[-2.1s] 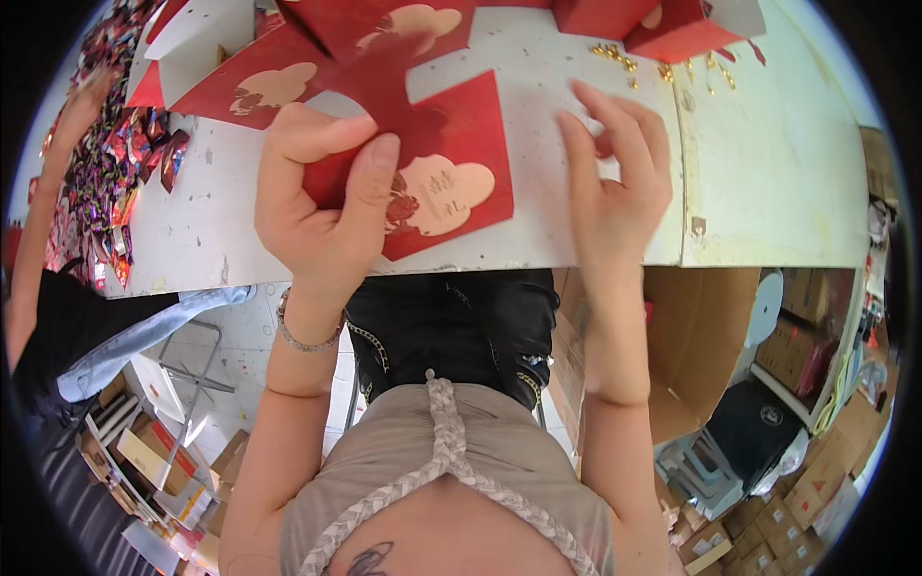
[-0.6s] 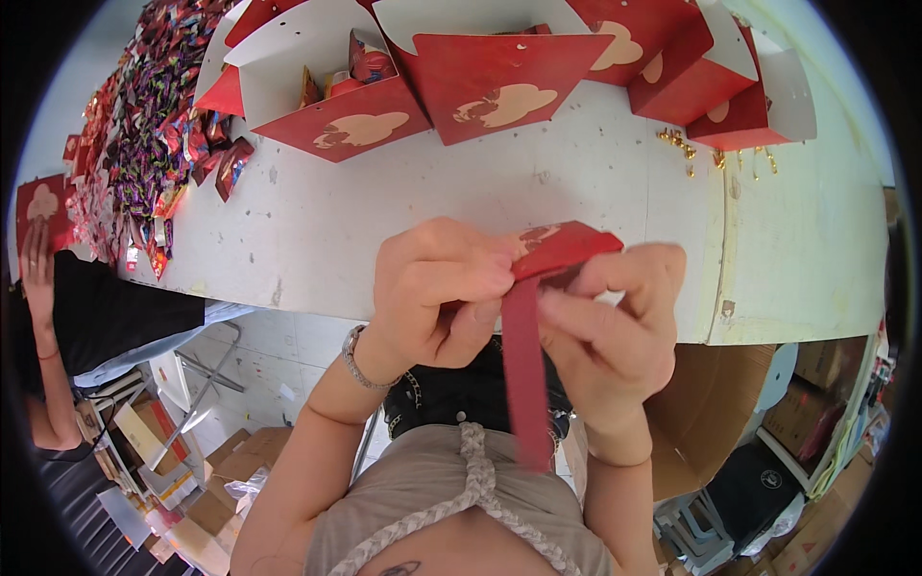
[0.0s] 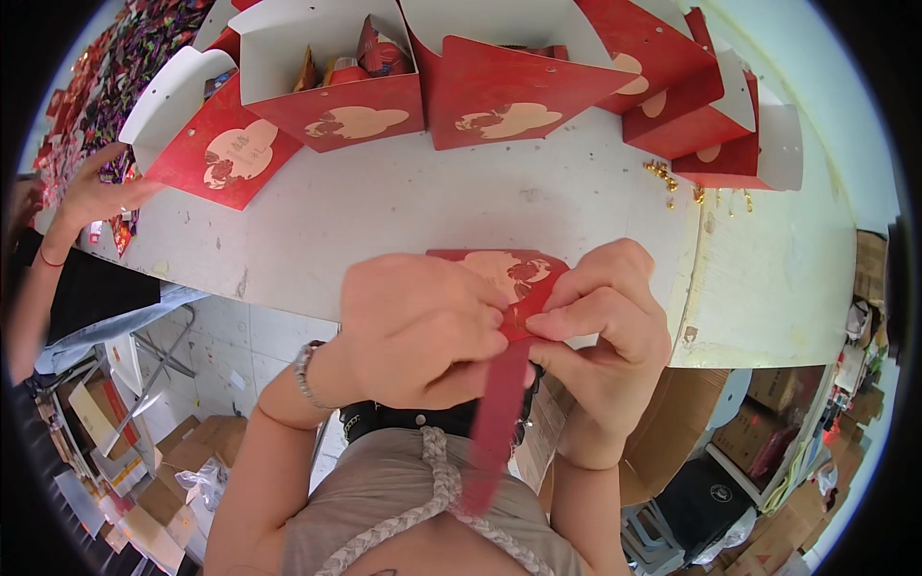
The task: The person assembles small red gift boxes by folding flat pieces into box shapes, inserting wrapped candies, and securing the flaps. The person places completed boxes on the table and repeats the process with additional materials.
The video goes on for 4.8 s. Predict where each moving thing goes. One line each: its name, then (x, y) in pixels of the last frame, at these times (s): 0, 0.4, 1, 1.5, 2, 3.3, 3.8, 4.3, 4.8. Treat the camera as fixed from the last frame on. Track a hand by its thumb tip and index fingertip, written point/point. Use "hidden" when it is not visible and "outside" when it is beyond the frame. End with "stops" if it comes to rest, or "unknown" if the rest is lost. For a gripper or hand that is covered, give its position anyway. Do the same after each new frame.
red gift box: (504, 288) (487, 283) (519, 267) (522, 266) (495, 266) (503, 324) (546, 362) hidden hidden
red gift box: (339, 84) (339, 84) (339, 84) (339, 84) (339, 84) (339, 84) (339, 84) (450, 292) (499, 274)
dark red handle strap: (497, 418) (511, 212) (466, 274) (465, 278) (461, 319) (508, 290) hidden hidden hidden
small gold fastener pin: (514, 314) (507, 306) (495, 293) (497, 297) (501, 292) hidden hidden hidden hidden
left hand: (514, 351)/(497, 327) (467, 192)/(479, 143) (474, 237)/(484, 236) (510, 239)/(474, 244) (465, 328)/(495, 287) (471, 297)/(472, 294) (507, 321)/(511, 283) (444, 351)/(435, 337) (463, 264)/(447, 242)
right hand: (508, 351)/(545, 332) (491, 334)/(534, 323) (498, 331)/(529, 320) (484, 335)/(533, 315) (497, 326)/(529, 317) (517, 314)/(539, 297) (597, 359)/(624, 353) (506, 353)/(563, 303) (547, 279)/(555, 267)

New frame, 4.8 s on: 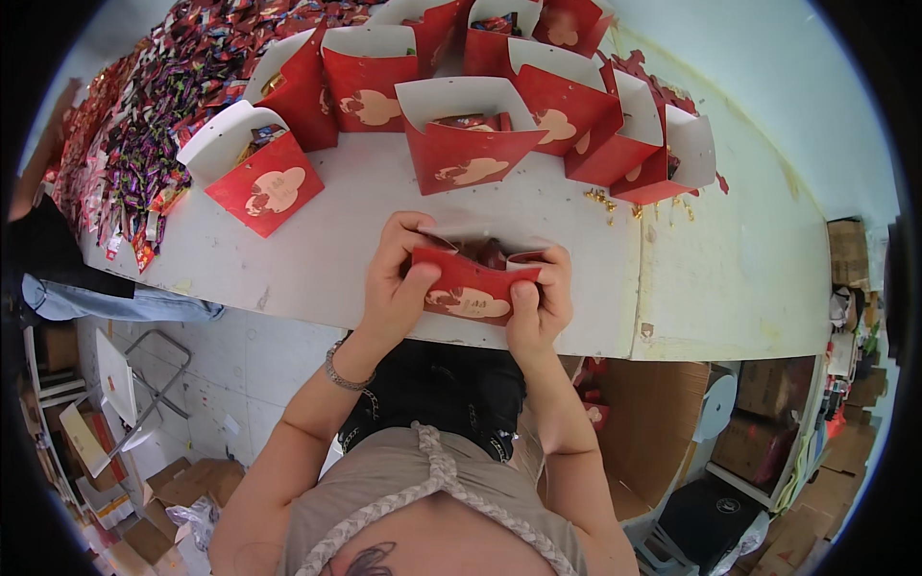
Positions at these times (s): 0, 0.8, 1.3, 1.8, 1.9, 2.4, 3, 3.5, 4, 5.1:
red gift box: (473, 279) (486, 264) (476, 276) (473, 279) (474, 279) (501, 251) (507, 261) (491, 284) (520, 268) (543, 270)
dark red handle strap: hidden hidden hidden hidden hidden hidden (760, 176) (573, 274) (506, 225) (491, 340)
left hand: (444, 267)/(433, 257) (460, 226)/(450, 223) (461, 218)/(468, 205) (467, 221)/(478, 205) (463, 228)/(472, 200) (494, 259)/(496, 232) (517, 239)/(522, 239) (523, 278)/(528, 265) (513, 260)/(517, 251) (519, 300)/(523, 276)
right hand: (508, 279)/(514, 271) (522, 235)/(546, 229) (521, 234)/(518, 215) (525, 244)/(513, 237) (518, 257)/(513, 245) (495, 328)/(494, 292) (767, 194)/(771, 190) (574, 255)/(589, 234) (609, 240)/(613, 235) (538, 322)/(545, 304)

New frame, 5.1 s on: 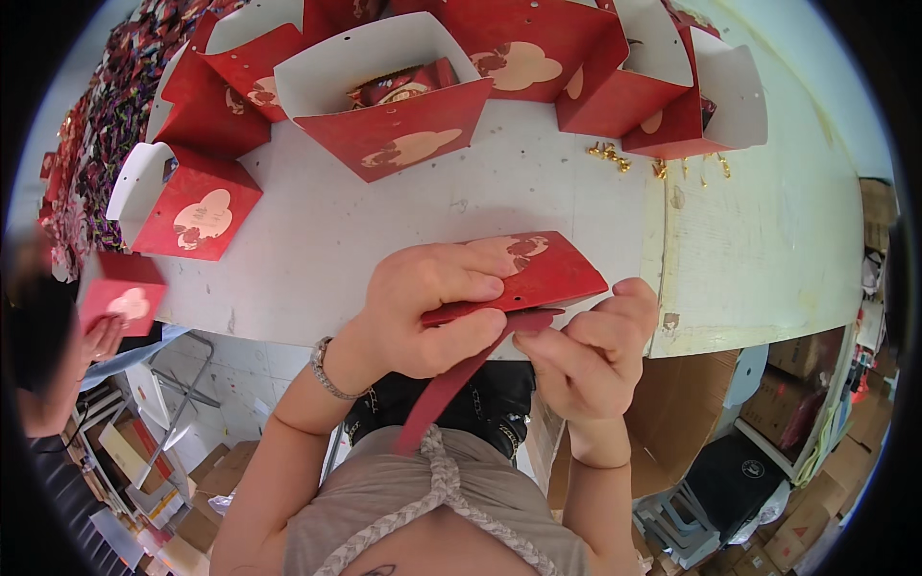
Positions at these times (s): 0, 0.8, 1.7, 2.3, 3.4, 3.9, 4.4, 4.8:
red gift box: (526, 274) (484, 291) (517, 270) (492, 271) (500, 301) hidden hidden hidden
red gift box: (386, 101) (386, 101) (386, 101) (386, 101) (386, 101) (434, 222) (514, 286) (494, 300)
dark red handle strap: (454, 377) (533, 212) (447, 286) (456, 350) (484, 337) hidden hidden hidden
left hand: (493, 318)/(491, 294) (496, 258)/(495, 210) (492, 265)/(472, 248) (466, 333)/(490, 294) (465, 335)/(481, 307) (427, 264)/(378, 201) (467, 373)/(440, 210) (463, 270)/(434, 271)
right hand: (523, 340)/(522, 332) (497, 315)/(528, 297) (502, 336)/(518, 321) (498, 332)/(511, 317) (500, 341)/(526, 334) (573, 399)/(627, 325) (502, 385)/(588, 321) (525, 309)/(555, 292)

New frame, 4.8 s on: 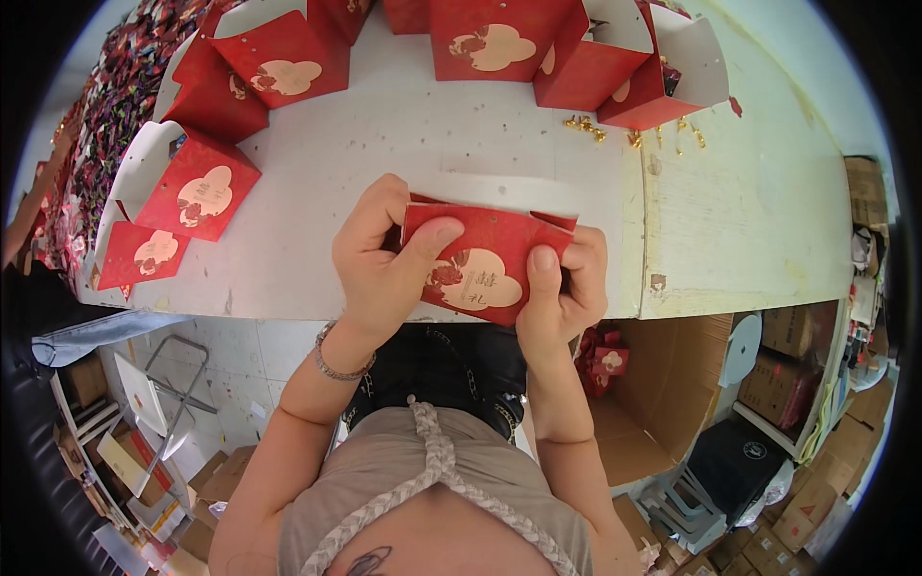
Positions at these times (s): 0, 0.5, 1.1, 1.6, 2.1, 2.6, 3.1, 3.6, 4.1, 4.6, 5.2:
red gift box: (483, 256) (483, 239) (481, 231) (462, 200) (456, 215) (465, 214) (480, 203) (479, 210) (474, 242) stops
left hand: (451, 226)/(425, 229) (436, 215)/(432, 184) (436, 151)/(444, 161) (398, 127)/(418, 134) (400, 126)/(423, 138) (426, 139)/(434, 147) (434, 156)/(437, 150) (442, 143)/(438, 118) (441, 164)/(459, 158) (455, 183)/(463, 182) (465, 177)/(463, 162)
right hand: (512, 261)/(539, 244) (557, 263)/(560, 209) (528, 233)/(561, 201) (516, 241)/(505, 219) (516, 198)/(519, 189) (534, 179)/(548, 176) (531, 176)/(550, 163) (534, 164)/(534, 138) (527, 174)/(521, 163) (537, 207)/(530, 213) (539, 210)/(536, 192)

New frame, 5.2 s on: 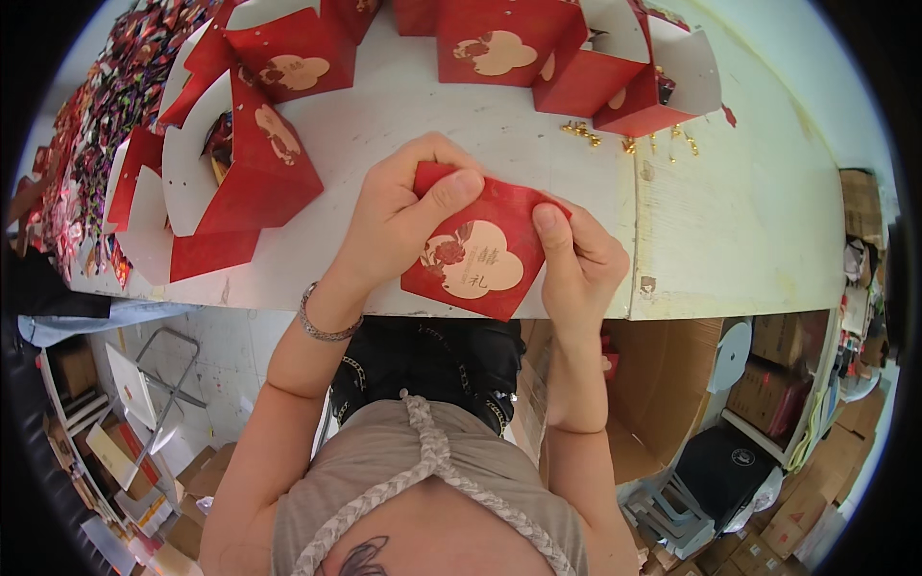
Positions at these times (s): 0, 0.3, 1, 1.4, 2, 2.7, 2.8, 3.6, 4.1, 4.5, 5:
red gift box: (478, 245) (523, 169) (523, 203) (524, 216) (480, 204) (493, 191) (490, 193) (483, 201) (488, 195) (477, 193) (445, 207)
dark red handle strap: hidden hidden (759, 137) (494, 186) (473, 195) (473, 261) (476, 279) (541, 264) (511, 305) (527, 181) (462, 122)
small gold fastener pin: hidden hidden hidden hidden hidden hidden hidden hidden (481, 215) (468, 216) (450, 218)
left hand: (473, 176)/(471, 162) (518, 218)/(509, 175) (492, 197)/(506, 187) (471, 218)/(504, 199) (441, 187)/(453, 169) (448, 182)/(463, 168) (455, 185)/(466, 174) (462, 198)/(467, 178) (476, 241)/(474, 214) (470, 211)/(460, 196) (415, 148)/(471, 114)
right hand: (541, 211)/(539, 194) (481, 248)/(497, 206) (746, 150)/(746, 152) (513, 235)/(537, 222) (582, 141)/(583, 138) (503, 232)/(503, 211) (486, 232)/(488, 207) (483, 237)/(489, 213) (490, 253)/(492, 224) (487, 226)/(506, 194) (464, 232)/(485, 206)

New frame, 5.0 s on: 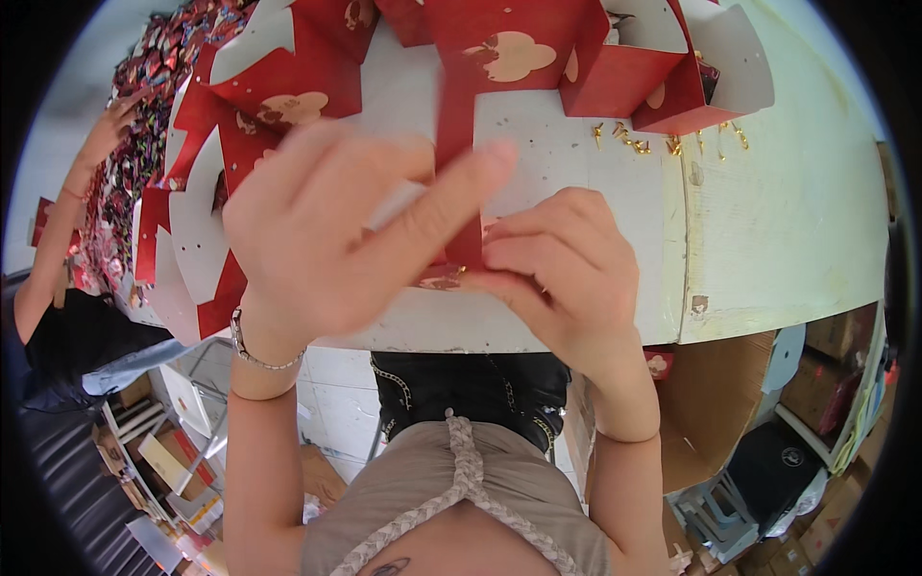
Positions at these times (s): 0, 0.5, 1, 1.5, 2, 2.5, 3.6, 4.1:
red gift box: (454, 259) (475, 241) (468, 238) (463, 248) (470, 253) (468, 265) (491, 317) (646, 396)
red gift box: (230, 202) (230, 202) (230, 202) (230, 202) (230, 202) (230, 202) (230, 202) (482, 236)
dark red handle strap: (458, 158) (417, 263) (436, 294) (438, 293) (446, 290) (450, 325) (524, 304) hidden
left hand: (408, 200)/(462, 155) (418, 219)/(412, 217) (458, 298)/(448, 257) (443, 306)/(462, 262) (449, 292)/(454, 256) (453, 301)/(469, 277) (486, 308)/(487, 287) (380, 321)/(385, 326)
right hand: (480, 281)/(498, 256) (475, 300)/(495, 268) (483, 306)/(490, 271) (472, 302)/(480, 254) (477, 297)/(481, 256) (487, 304)/(499, 290) (514, 304)/(506, 293) (686, 407)/(718, 360)

